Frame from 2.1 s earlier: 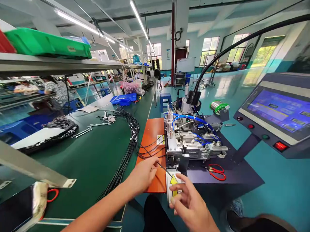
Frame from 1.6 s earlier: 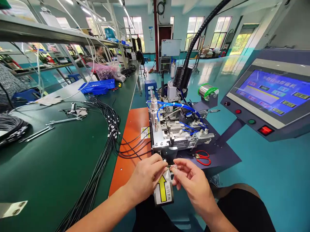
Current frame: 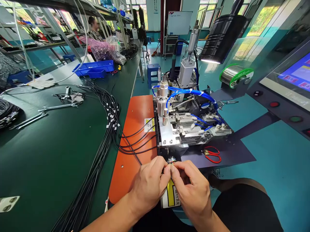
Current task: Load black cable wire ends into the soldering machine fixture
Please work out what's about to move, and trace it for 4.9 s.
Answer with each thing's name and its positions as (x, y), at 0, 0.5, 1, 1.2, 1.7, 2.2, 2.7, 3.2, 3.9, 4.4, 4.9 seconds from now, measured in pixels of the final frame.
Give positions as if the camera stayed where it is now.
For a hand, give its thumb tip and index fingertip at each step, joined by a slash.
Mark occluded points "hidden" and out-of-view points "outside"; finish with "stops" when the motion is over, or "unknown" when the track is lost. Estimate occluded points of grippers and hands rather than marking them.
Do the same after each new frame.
black cable with stripped end: (133, 151) (133, 151) (134, 152) (134, 152) (131, 154) (134, 151) (132, 154) (131, 156) (129, 157) stops
left hand: (168, 168)/(165, 172) (167, 169)/(166, 171) (168, 170)/(168, 171) (168, 171)/(168, 172) (168, 171)/(168, 174) (169, 171)/(170, 172) (171, 172)/(172, 173) (171, 171)/(171, 172) (170, 171)/(167, 176) (169, 173)/(167, 178) (171, 170)/(170, 171)
right hand: (175, 169)/(173, 169) (179, 163)/(176, 160) (175, 164)/(171, 166) (174, 164)/(171, 166) (175, 164)/(173, 167) (175, 163)/(175, 168) (182, 164)/(180, 161) (181, 160)/(180, 167) (181, 159)/(183, 171) (179, 160)/(184, 172) (179, 158)/(181, 166)

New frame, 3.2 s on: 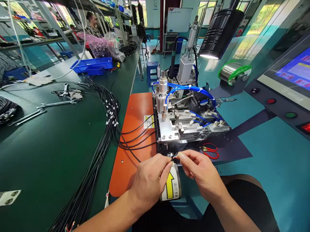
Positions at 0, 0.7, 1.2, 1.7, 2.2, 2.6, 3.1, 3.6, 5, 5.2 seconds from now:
left hand: (170, 166)/(170, 167) (169, 165)/(166, 170) (168, 167)/(166, 172) (170, 164)/(168, 165) (160, 161)/(168, 156) stops
right hand: (179, 154)/(179, 162) (180, 153)/(182, 166) (178, 155)/(183, 167) (178, 153)/(179, 162) (175, 150)/(174, 156) (176, 150)/(173, 156) (175, 150)/(173, 156) (176, 150)/(174, 157) (180, 153)/(176, 152) (179, 153)/(175, 153)

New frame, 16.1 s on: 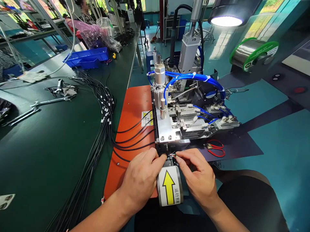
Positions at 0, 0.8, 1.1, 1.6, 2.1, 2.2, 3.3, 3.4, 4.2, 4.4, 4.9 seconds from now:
right hand: (180, 160)/(176, 155) (178, 154)/(177, 157) (175, 153)/(174, 157) (178, 154)/(175, 157) (179, 154)/(178, 159) (177, 156)/(176, 161) (180, 154)/(177, 155) (180, 153)/(176, 152) (176, 150)/(175, 157) stops

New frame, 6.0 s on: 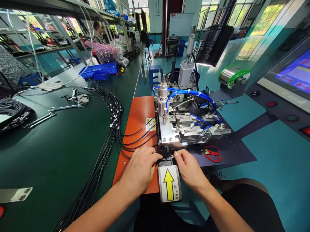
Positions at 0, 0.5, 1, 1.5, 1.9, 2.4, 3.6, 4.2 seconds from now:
black cable with stripped end: hidden hidden hidden hidden (99, 160) (109, 141) (137, 149) (136, 146)
left hand: (156, 160)/(162, 160) (157, 160)/(163, 159) (105, 162)/(98, 156) (99, 165)/(92, 172) (98, 160)/(96, 162) (112, 139)/(107, 141) (147, 161)/(149, 155) (171, 170)/(173, 169)
right hand: (175, 151)/(175, 161) (166, 195)/(165, 196) (161, 196)/(161, 196) (164, 199)/(166, 202) (164, 200)/(166, 201) (165, 199)/(166, 203) (154, 220)/(152, 172) (187, 172)/(183, 160)

